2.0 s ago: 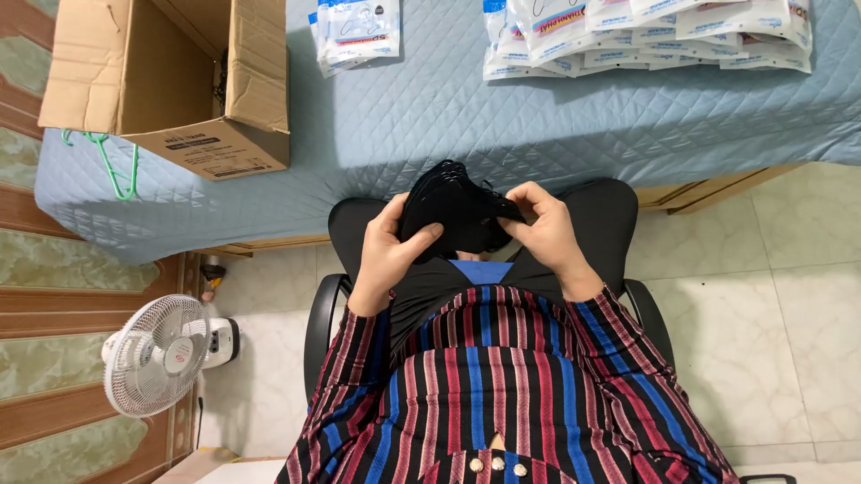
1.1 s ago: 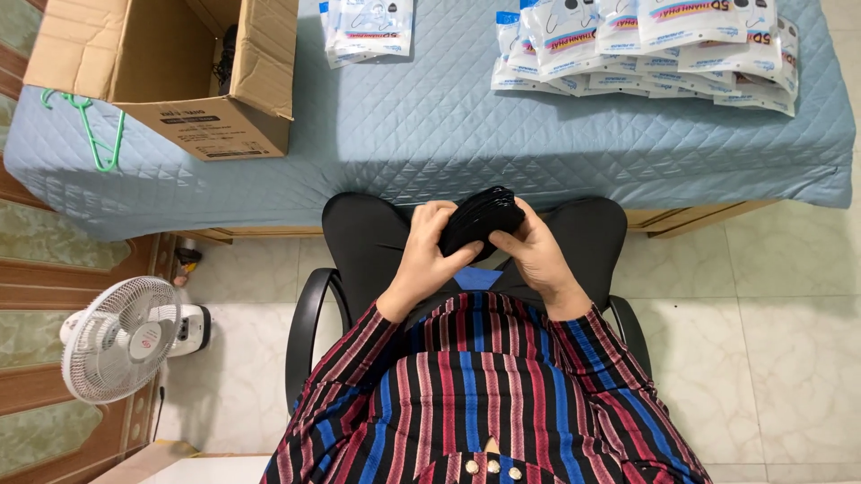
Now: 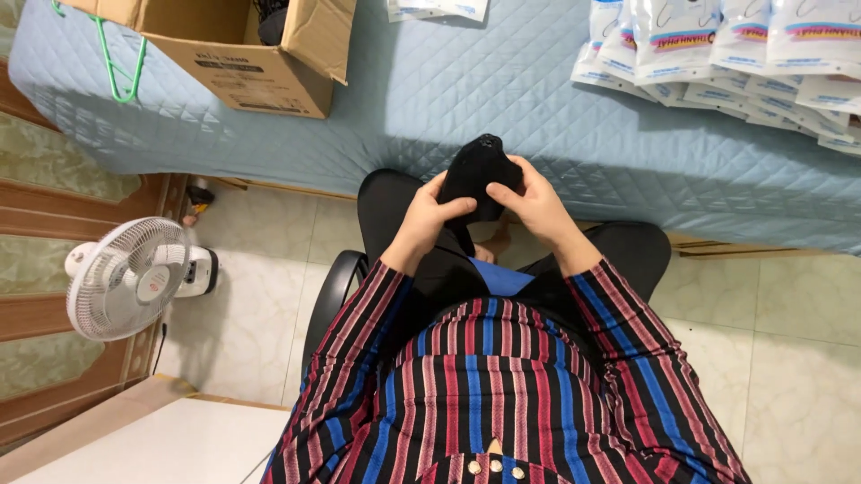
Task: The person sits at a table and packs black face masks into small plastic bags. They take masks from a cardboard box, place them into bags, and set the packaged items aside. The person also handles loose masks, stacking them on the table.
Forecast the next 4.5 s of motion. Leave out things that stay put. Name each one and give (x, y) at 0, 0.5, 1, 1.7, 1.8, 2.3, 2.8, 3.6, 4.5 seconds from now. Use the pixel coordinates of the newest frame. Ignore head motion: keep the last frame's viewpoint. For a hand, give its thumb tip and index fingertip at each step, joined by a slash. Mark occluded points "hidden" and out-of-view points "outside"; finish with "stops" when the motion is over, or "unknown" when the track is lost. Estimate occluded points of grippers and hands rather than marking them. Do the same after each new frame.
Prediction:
stack of black face masks: (479, 177) (409, 86) (405, 90) (402, 87) (400, 89) (432, 136) (479, 177) (496, 180) (480, 171)
white and blue plastic mask bag: (439, 5) (439, 5) outside (491, 37) (492, 39) (485, 76) (477, 105) (471, 134) (493, 101)
left hand: (479, 206)/(468, 172) (416, 104)/(403, 90) (413, 109)/(397, 95) (413, 105)/(392, 88) (411, 105)/(393, 89) (436, 151)/(423, 137) (469, 185)/(476, 153) (481, 191)/(496, 160) (477, 175)/(462, 140)
right hand: (487, 191)/(492, 162) (472, 81)/(479, 48) (464, 36)/(461, 12) (480, 101)/(494, 84) (490, 95)/(490, 85) (487, 123)/(493, 125) (494, 157)/(493, 141) (509, 163)/(506, 154) (520, 151)/(505, 124)

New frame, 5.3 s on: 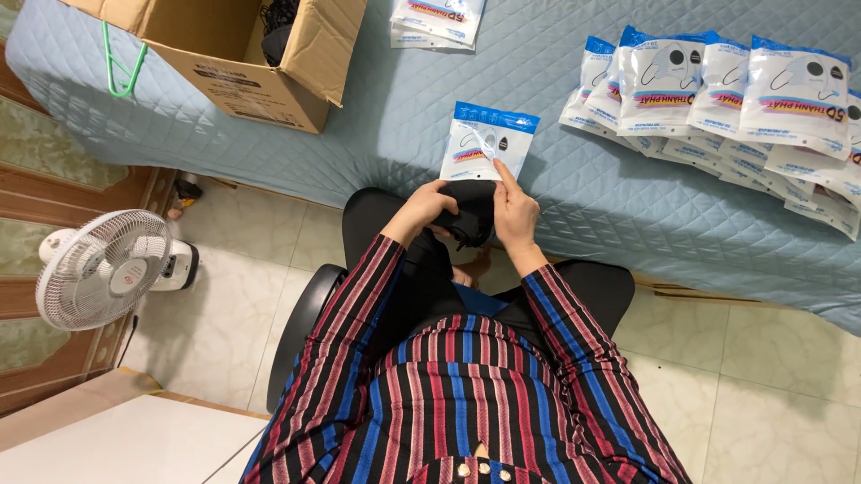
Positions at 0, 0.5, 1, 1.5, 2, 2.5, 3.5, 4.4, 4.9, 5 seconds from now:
stack of black face masks: (468, 208) (459, 204) (458, 188) hidden hidden hidden hidden hidden hidden hidden
white and blue plastic mask bag: (487, 147) (486, 144) (490, 137) (476, 153) (476, 160) (489, 161) (520, 177) (691, 86) (684, 91) (684, 91)
left hand: (461, 210)/(456, 185) (458, 194)/(448, 173) (472, 177)/(441, 164) (477, 183)/(465, 156) (477, 175)/(467, 158) (480, 198)/(478, 187) (483, 163)/(488, 160) (496, 182)/(484, 146) (461, 204)/(473, 188) (427, 202)/(440, 194)
right hand: (500, 182)/(496, 160) (487, 193)/(482, 168) (486, 198)/(475, 169) (470, 202)/(465, 178) (470, 216)/(514, 180) (491, 191)/(494, 184) (533, 196)/(541, 186) (686, 119)/(695, 124) (436, 127)/(444, 110) (424, 132)/(435, 106)

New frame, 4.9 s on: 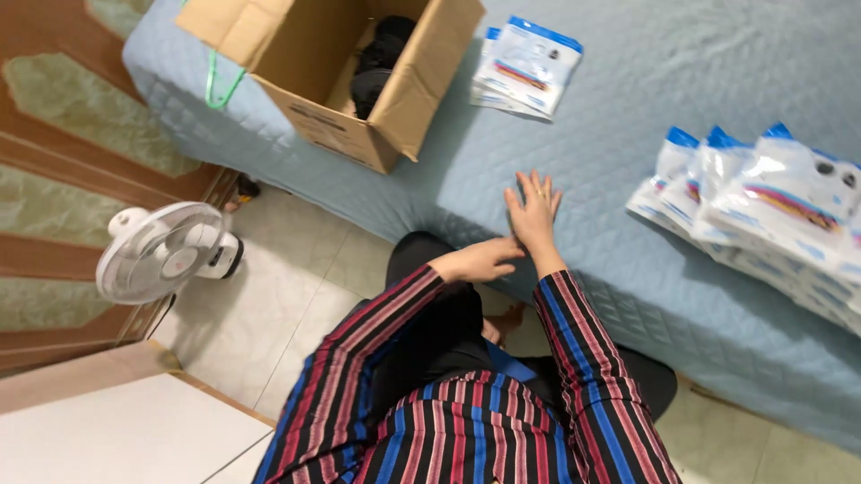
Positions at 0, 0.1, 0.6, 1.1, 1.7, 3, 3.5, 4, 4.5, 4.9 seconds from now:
thick stack of black face masks: (369, 90) (369, 90) (369, 90) (378, 109) (371, 92) (481, 218) (503, 306) (508, 322) (575, 310) (590, 351)
left hand: (517, 272)/(533, 257) (486, 266)/(500, 258) (362, 26)/(377, 30) (385, 91)/(360, 93) (397, 92)/(358, 97) (448, 214)/(454, 190) (510, 333)/(509, 289) (508, 336)/(505, 287) (538, 321)/(581, 298) (554, 422)/(606, 399)
right hand: (506, 189)/(517, 172) (493, 191)/(508, 167) (492, 184)/(510, 158) (490, 188)/(510, 161) (491, 184)/(510, 158) (567, 227)/(543, 173) (505, 320)/(500, 283) (543, 347)/(538, 328) (650, 342)/(554, 328) (606, 336)/(573, 309)

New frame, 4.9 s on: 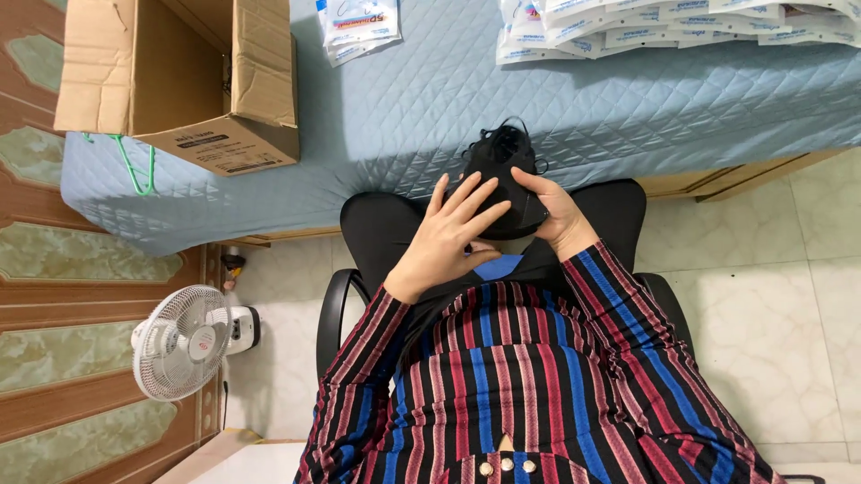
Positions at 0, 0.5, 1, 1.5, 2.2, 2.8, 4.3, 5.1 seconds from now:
thick stack of black face masks: (503, 186) (489, 193) (487, 201) (497, 227) (484, 228) (490, 232) (486, 86) (484, 88)
left hand: (499, 254)/(512, 201) (471, 199)/(423, 163) (476, 212)/(464, 207) (487, 245)/(482, 221) (474, 248)/(473, 224) (477, 248)/(473, 219) (451, 192)/(438, 176) (470, 99)/(441, 79)
right hand: (518, 170)/(487, 169) (499, 199)/(492, 176) (492, 190)/(488, 175) (511, 186)/(507, 165) (504, 185)/(496, 130) (507, 193)/(502, 133) (485, 102)/(490, 81) (481, 105)/(488, 91)

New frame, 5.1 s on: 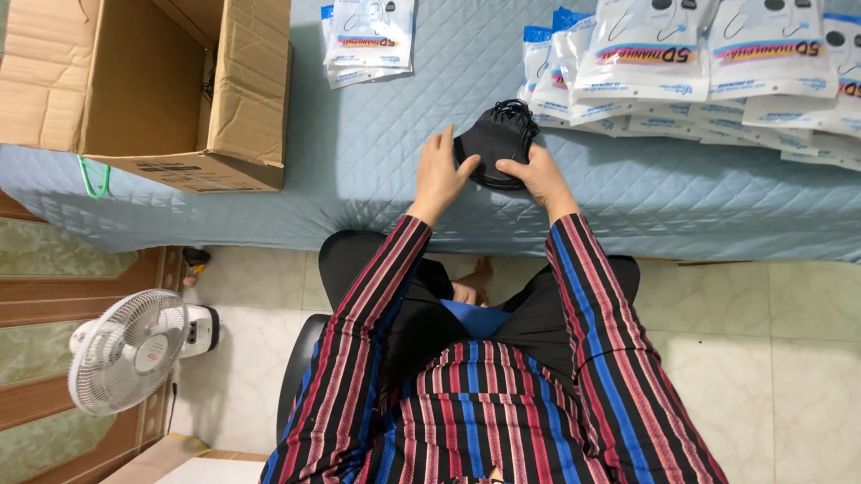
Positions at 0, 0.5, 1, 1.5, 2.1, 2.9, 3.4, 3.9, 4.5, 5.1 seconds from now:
single black face mask: hidden hidden hidden (469, 133) (415, 143) (421, 147) (414, 158) stops
single black face mask: hidden hidden hidden hidden hidden hidden hidden hidden (486, 134) (421, 137)
left hand: (478, 156)/(450, 126) (485, 153)/(460, 129) (481, 153)/(465, 139) (454, 134)/(450, 127) (409, 148)/(401, 134) (400, 144)/(372, 142) (491, 161)/(462, 129) (490, 162)/(462, 133) (468, 141)/(464, 128) (407, 149)/(396, 132)
right hand: (490, 166)/(498, 150) (491, 162)/(501, 147) (497, 161)/(509, 147) (508, 149)/(513, 139) (507, 150)/(514, 135) (505, 154)/(516, 138) stops

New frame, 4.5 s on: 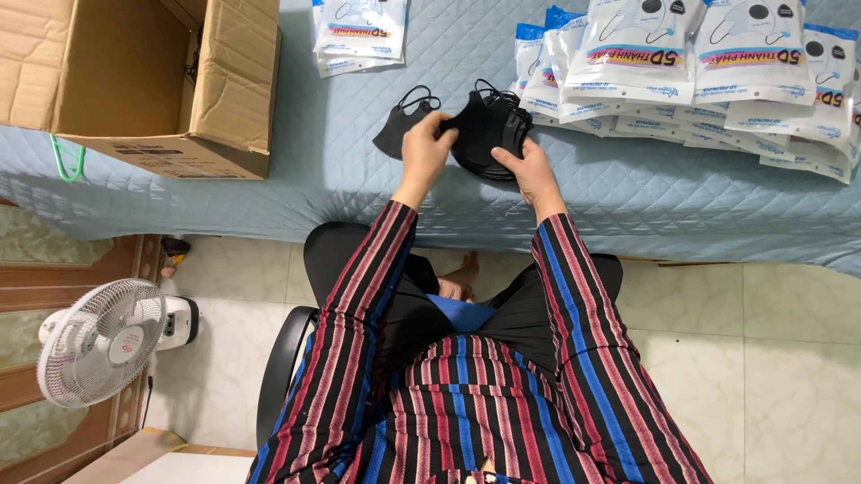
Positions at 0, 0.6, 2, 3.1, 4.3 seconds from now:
single black face mask: (474, 124) (409, 126) (407, 131) (409, 142) (409, 142)
single black face mask: hidden hidden hidden (483, 129) (408, 125)
left hand: (456, 133)/(453, 120) (395, 139)/(385, 122) (379, 144)/(371, 138) (471, 153)/(459, 132) (387, 138)/(381, 127)

